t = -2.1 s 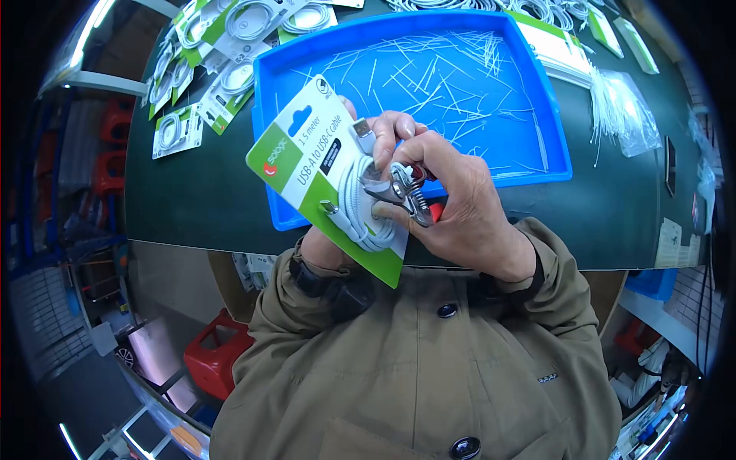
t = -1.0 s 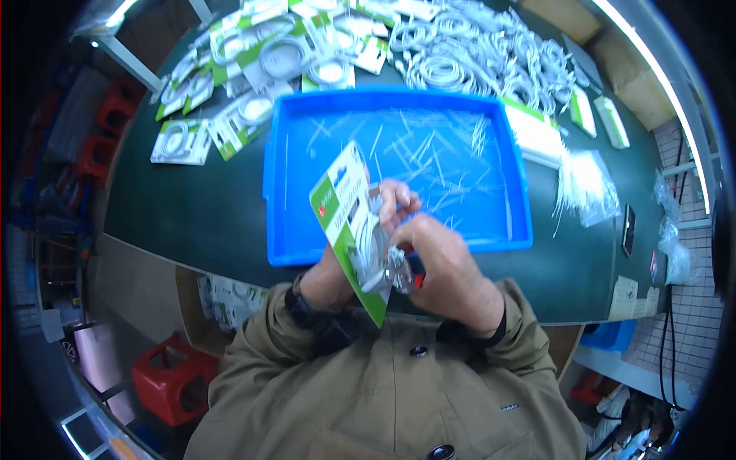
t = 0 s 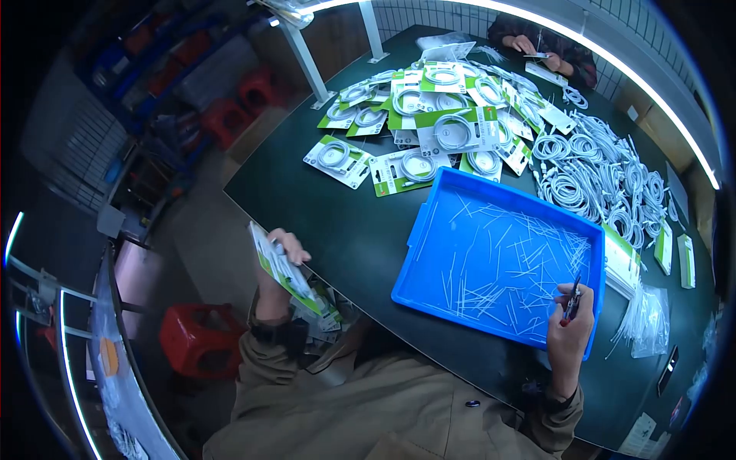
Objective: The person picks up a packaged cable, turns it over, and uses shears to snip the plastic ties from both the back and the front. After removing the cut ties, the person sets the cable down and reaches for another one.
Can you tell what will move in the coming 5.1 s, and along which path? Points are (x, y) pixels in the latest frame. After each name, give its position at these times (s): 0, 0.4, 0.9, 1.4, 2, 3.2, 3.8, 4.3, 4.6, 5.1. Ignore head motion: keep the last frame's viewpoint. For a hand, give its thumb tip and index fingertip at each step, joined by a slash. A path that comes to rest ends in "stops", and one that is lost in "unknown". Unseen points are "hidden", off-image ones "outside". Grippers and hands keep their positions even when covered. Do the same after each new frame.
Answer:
red-handled shears: (572, 304) (575, 300) (567, 299) (566, 302) (551, 294) (525, 320) (516, 334) (516, 331) (522, 335) (514, 341)
packaged USB cable: (339, 160) (339, 160) (338, 169) (335, 182) (397, 208) (496, 276) (507, 286) (510, 287) (499, 279) (493, 273)
left hand: (259, 234)/(288, 251) (290, 208)/(281, 195) (329, 186)/(342, 149) (331, 205)/(331, 161) (383, 195)/(394, 188) (496, 279)/(502, 260) (507, 279)/(515, 265) (512, 279)/(521, 267) (499, 264)/(507, 256) (487, 255)/(500, 251)
right hand: (562, 307)/(566, 292) (560, 298)/(570, 284) (550, 297)/(564, 285) (549, 302)/(566, 284) (532, 316)/(552, 278) (517, 346)/(543, 305) (505, 362)/(532, 318) (506, 358)/(531, 316) (511, 364)/(535, 322) (509, 366)/(531, 323)

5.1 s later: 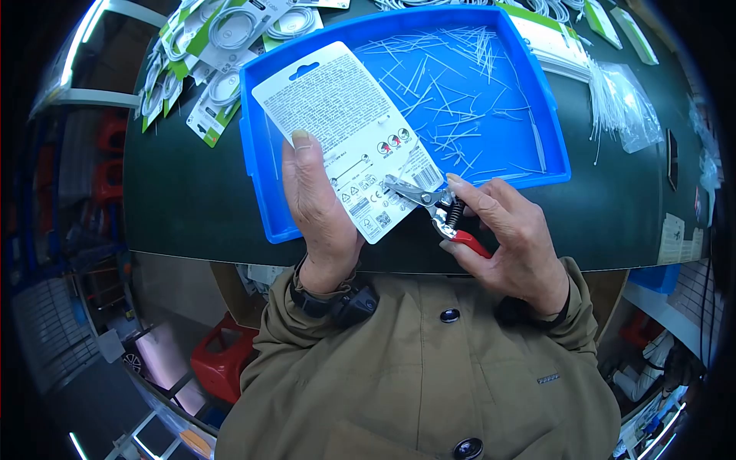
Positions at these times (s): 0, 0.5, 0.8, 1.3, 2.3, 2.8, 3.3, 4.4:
red-handled shears: (442, 208) (445, 213) (476, 193) (374, 246) (379, 225) (394, 208) (446, 152) (480, 111)
packaged USB cable: (348, 140) (356, 139) (322, 103) (197, 224) (226, 211) (292, 207) (189, 258) hidden
left hand: (295, 135)/(334, 109) (314, 133)/(343, 109) (291, 137)/(293, 106) (187, 140)/(220, 200) (226, 134)/(266, 194) (301, 128)/(319, 187) (164, 191)/(197, 242) (240, 128)/(212, 100)
right hand: (458, 242)/(449, 174) (454, 246)/(453, 188) (476, 234)/(487, 159) (415, 277)/(365, 210) (424, 243)/(374, 194) (368, 237)/(380, 186) (431, 170)/(437, 133) (456, 151)/(471, 79)

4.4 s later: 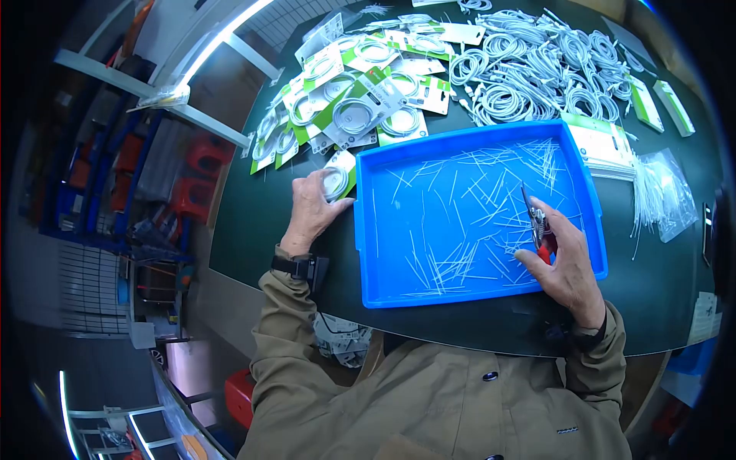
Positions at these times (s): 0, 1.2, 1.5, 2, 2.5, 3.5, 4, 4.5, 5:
red-handled shears: (538, 225) (493, 280) (486, 276) (494, 270) (515, 275) (517, 273) (513, 262) (521, 270) (470, 293)
packaged USB cable: (337, 178) (426, 261) (433, 262) (436, 260) (469, 259) (481, 268) (483, 272) (472, 256) (353, 282)
left hand: (350, 203)/(329, 172) (385, 241)/(397, 219) (401, 246)/(408, 221) (405, 247)/(410, 221) (447, 242)/(448, 217) (460, 247)/(468, 221) (467, 253)/(473, 224) (461, 262)/(449, 225) (350, 221)/(370, 256)
right hand: (518, 255)/(535, 199) (495, 316)/(503, 253) (491, 312)/(502, 251) (496, 305)/(509, 246) (511, 307)/(529, 257) (515, 308)/(529, 254) (515, 293)/(526, 239) (517, 303)/(533, 248) (482, 326)/(477, 272)

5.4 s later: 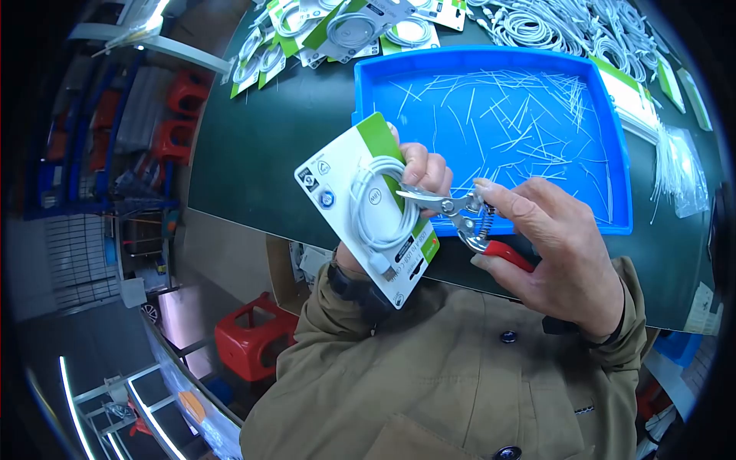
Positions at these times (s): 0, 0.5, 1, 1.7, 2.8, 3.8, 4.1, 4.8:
red-handled shears: (467, 216) (462, 214) (483, 214) (547, 165) (597, 156) (578, 155) (556, 172) (527, 188)
packaged USB cable: (368, 208) (387, 212) (415, 216) (483, 233) hidden hidden hidden hidden
packaged USB cable: (357, 26) (357, 26) (357, 26) (357, 26) (357, 26) (325, 113) (337, 157) (465, 209)
left hand: (368, 135)/(404, 186) (384, 141)/(425, 189) (405, 146)/(447, 187) (517, 193)/(518, 198) (223, 155)/(228, 145) (313, 108)/(299, 84) (313, 141)/(271, 108) (435, 147)/(463, 150)
right hand: (496, 261)/(478, 185) (494, 256)/(477, 187) (508, 253)/(500, 195) (513, 200)/(531, 168) (573, 168)/(580, 143) (561, 178)/(569, 152) (535, 196)/(539, 153) (531, 227)/(544, 165)

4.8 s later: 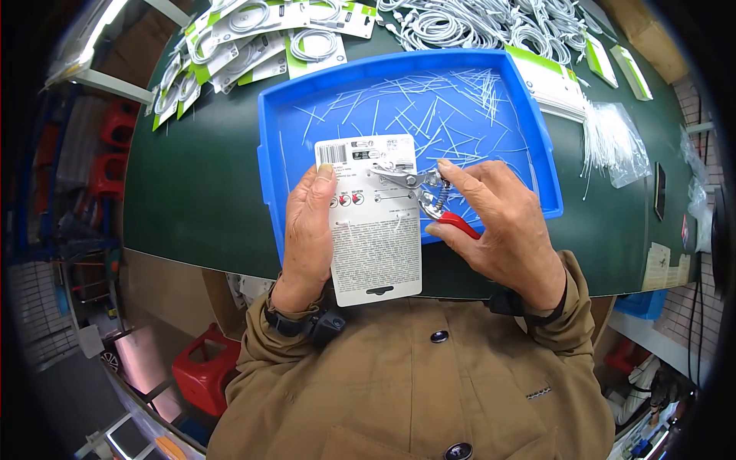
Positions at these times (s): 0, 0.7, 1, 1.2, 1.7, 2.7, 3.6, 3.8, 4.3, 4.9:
red-handled shears: (429, 190) (440, 201) (453, 218) (465, 224) (459, 229) (467, 231) (442, 247) (437, 245) (439, 242) (466, 202)
packaged USB cable: (370, 220) (395, 230) (409, 238) (398, 224) (395, 213) (402, 212) (405, 207) (403, 206) (408, 194) (311, 176)
left hand: (328, 164)/(359, 162) (365, 173)/(390, 165) (389, 182)/(408, 171) (373, 174)/(390, 163) (359, 168)/(378, 156) (359, 174)/(382, 157) (365, 167)/(388, 155) (363, 166)/(387, 157) (366, 162)/(390, 142) (244, 149)/(276, 137)
right hand: (441, 228)/(444, 164) (449, 235)/(448, 176) (459, 250)/(462, 195) (466, 258)/(476, 205) (459, 263)/(473, 204) (462, 266)/(482, 208) (445, 283)/(453, 225) (442, 277)/(448, 221) (444, 278)/(451, 220) (464, 250)/(474, 174)

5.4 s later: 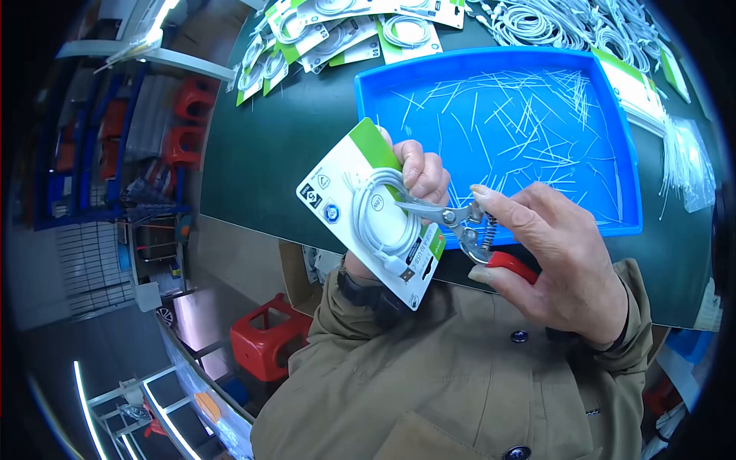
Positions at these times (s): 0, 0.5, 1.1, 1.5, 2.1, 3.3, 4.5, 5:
red-handled shears: (467, 225) (458, 228) (496, 230) (497, 229) (561, 188) (628, 161) (570, 174) (593, 164)
packaged USB cable: (373, 212) (381, 223) (415, 229) (424, 225) (446, 224) (319, 253) hidden hidden
packaged USB cable: (296, 28) (296, 28) (296, 28) (296, 28) (296, 28) (296, 28) outside (282, 32)
left hand: (369, 133)/(402, 182) (356, 166)/(417, 193) (390, 140)/(452, 180) (423, 161)/(467, 179) (461, 157)/(481, 194) (285, 188)/(322, 223) (337, 8)/outside (304, 43)/(276, 41)
right hand: (492, 275)/(477, 190) (485, 277)/(470, 201) (519, 279)/(517, 203) (511, 278)/(516, 212) (551, 224)/(557, 165) (589, 182)/(596, 156) (552, 208)/(568, 140) (571, 181)/(574, 155)

